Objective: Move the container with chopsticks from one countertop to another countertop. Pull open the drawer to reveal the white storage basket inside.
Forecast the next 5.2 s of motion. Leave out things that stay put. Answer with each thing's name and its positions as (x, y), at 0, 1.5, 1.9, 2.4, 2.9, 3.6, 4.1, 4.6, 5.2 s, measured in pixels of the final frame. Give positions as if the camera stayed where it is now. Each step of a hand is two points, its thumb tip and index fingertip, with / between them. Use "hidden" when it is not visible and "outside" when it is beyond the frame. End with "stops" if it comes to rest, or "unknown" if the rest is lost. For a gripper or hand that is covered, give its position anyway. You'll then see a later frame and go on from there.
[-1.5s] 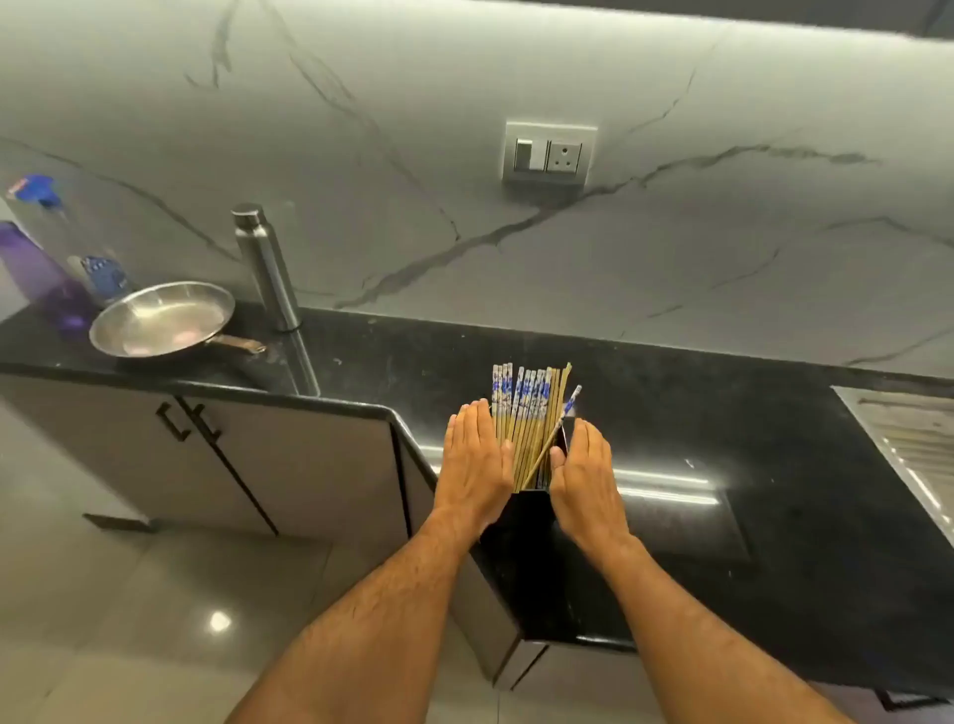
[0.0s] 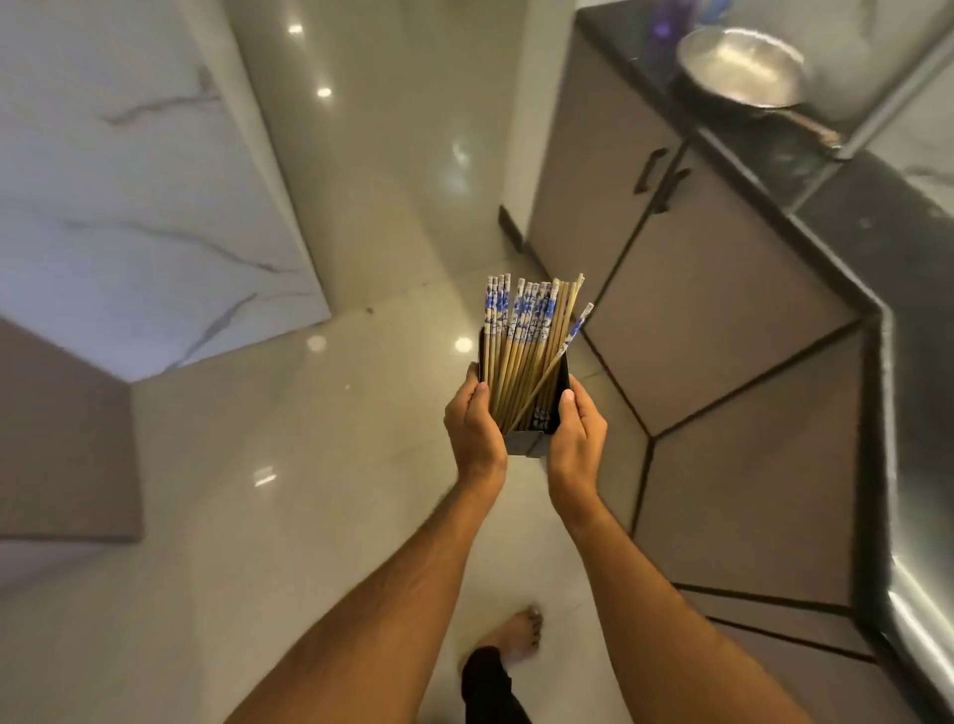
black chopstick container: (525, 411) outside hidden hidden hidden hidden hidden hidden hidden
right hand: (558, 399)/(543, 376) outside unknown

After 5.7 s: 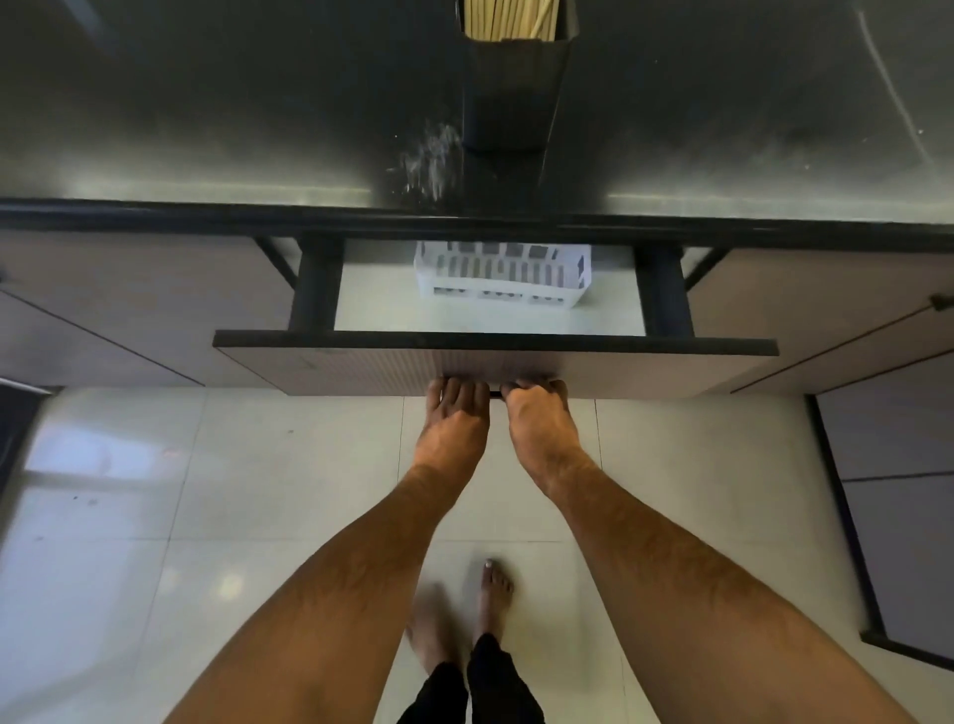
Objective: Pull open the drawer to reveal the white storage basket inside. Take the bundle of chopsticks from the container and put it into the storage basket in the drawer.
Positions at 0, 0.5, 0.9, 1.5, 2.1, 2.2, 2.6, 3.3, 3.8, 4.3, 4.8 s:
kitchen drawer: (495, 325) (501, 394) (492, 452) (498, 492) (509, 365) stops
left hand: (478, 435)/(486, 375) (468, 542)/(478, 490) (463, 632)/(474, 581) (468, 690)/(476, 628) outside/(498, 668) (525, 719)/(500, 645) (591, 617)/(519, 480) (566, 10)/outside outside outside outside
right hand: (524, 401)/(517, 409) (520, 527)/(512, 508) (511, 625)/(500, 585) (514, 676)/(505, 635) outside/(567, 672) (572, 720)/(598, 650) (640, 607)/(683, 491) (622, 66)/outside outside outside outside

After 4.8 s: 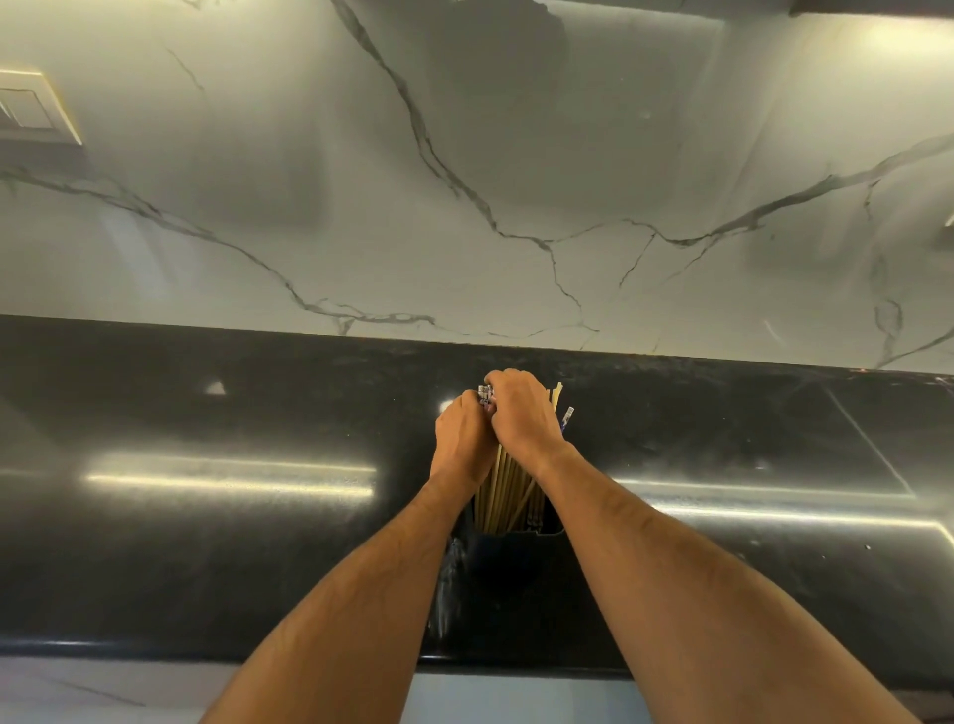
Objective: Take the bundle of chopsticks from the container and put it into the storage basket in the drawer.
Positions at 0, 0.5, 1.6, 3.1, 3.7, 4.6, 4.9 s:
bundle of blue-patterned wooden chopsticks: (496, 463) (494, 467) (575, 455) outside outside outside outside
left hand: (493, 414)/(490, 413) (482, 416)/(484, 412) (554, 387)/(569, 391) (503, 709)/(516, 672) outside outside outside
right hand: (490, 391)/(490, 397) (489, 399)/(488, 380) (547, 339)/(548, 294) (593, 714)/(576, 689) outside outside outside

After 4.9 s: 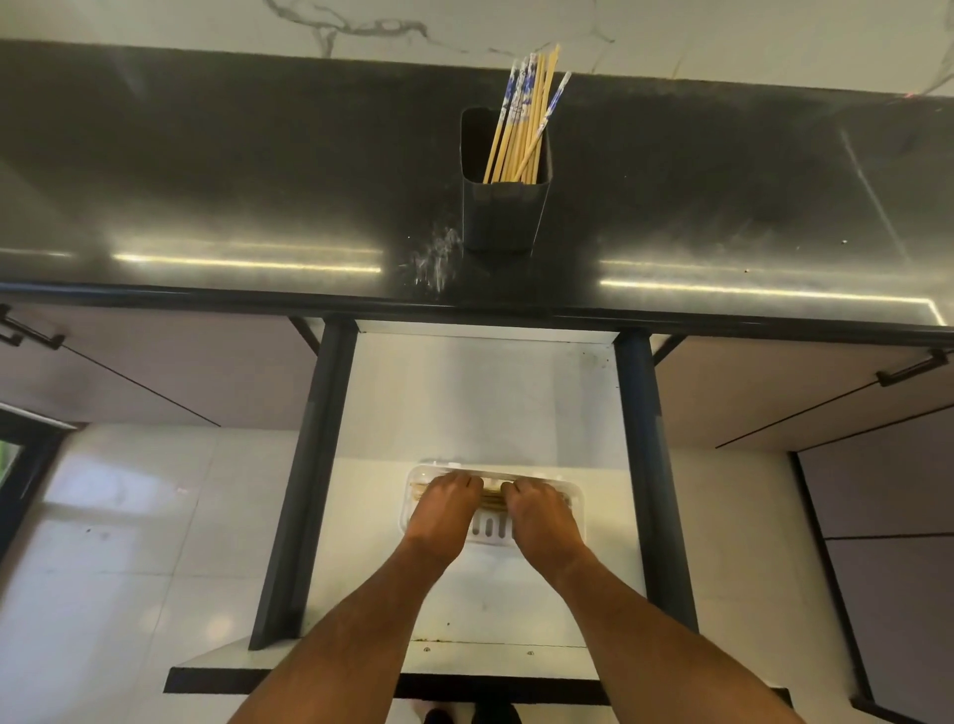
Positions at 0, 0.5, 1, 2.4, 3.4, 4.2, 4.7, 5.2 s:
bundle of blue-patterned wooden chopsticks: (493, 497) (492, 505) (490, 523) (490, 554) stops
left hand: (468, 503)/(479, 487) (461, 497)/(471, 499) (461, 502)/(469, 498) (483, 393)/(473, 355) (522, 85)/(518, 64) (512, 80)/(511, 78) (498, 70)/(498, 64) (502, 66)/(506, 62)
right hand: (518, 514)/(509, 496) (519, 506)/(513, 499) (508, 506)/(506, 497) (505, 403)/(521, 368) (528, 77)/(530, 33) (520, 71)/(517, 43) (506, 57)/(501, 26) (504, 50)/(497, 24)

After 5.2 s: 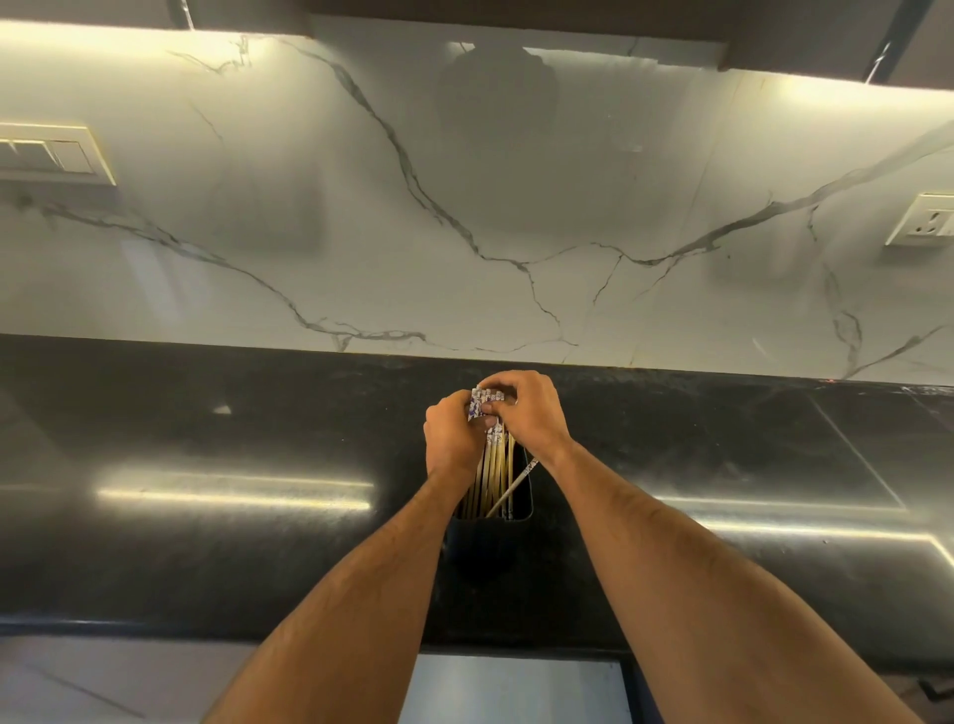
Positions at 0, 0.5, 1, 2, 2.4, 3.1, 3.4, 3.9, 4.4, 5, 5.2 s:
bundle of blue-patterned wooden chopsticks: (489, 454) (491, 448) (496, 429) (489, 561) (481, 689) outside outside outside outside outside outside
left hand: (484, 415)/(487, 414) (486, 407)/(493, 410) (487, 381)/(479, 344) (516, 482)/(530, 486) (532, 577)/(506, 490) (531, 713)/(538, 699) (530, 716)/(542, 710) outside/(507, 717) outside outside outside
right hand: (485, 406)/(479, 389) (494, 396)/(487, 381) (491, 370)/(488, 344) (512, 454)/(514, 404) (515, 558)/(502, 529) (543, 630)/(546, 573) (545, 657)/(532, 638) outside/(523, 707) outside outside outside

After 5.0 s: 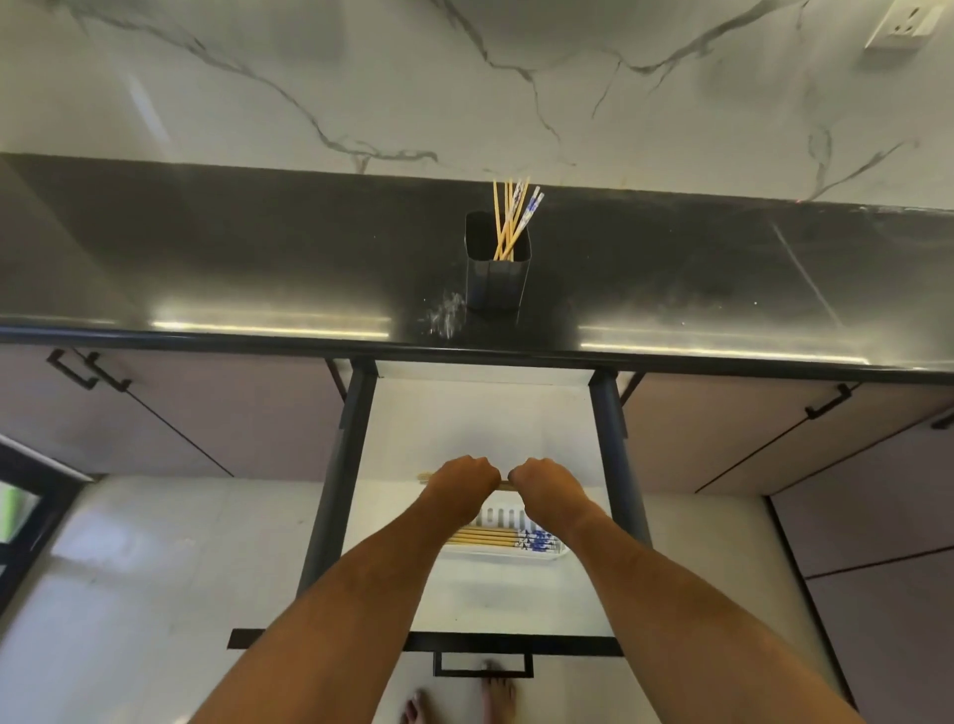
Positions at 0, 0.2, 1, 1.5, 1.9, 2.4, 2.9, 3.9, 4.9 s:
bundle of blue-patterned wooden chopsticks: (501, 484) (499, 498) (494, 513) (496, 517) (497, 516) (493, 515) (493, 515) hidden hidden
left hand: (467, 489)/(478, 484) (459, 510)/(472, 504) (456, 526)/(471, 510) (461, 525)/(474, 508) (467, 519)/(477, 500) (479, 472)/(480, 457) (491, 334)/(479, 302) (520, 217)/(512, 197) (517, 211)/(516, 205)
right hand: (528, 492)/(521, 486) (524, 507)/(522, 502) (522, 517)/(511, 508) (523, 518)/(512, 513) (515, 519)/(509, 504) (503, 477)/(511, 448) (521, 343)/(537, 301) (531, 201)/(541, 180) (518, 194)/(525, 180)

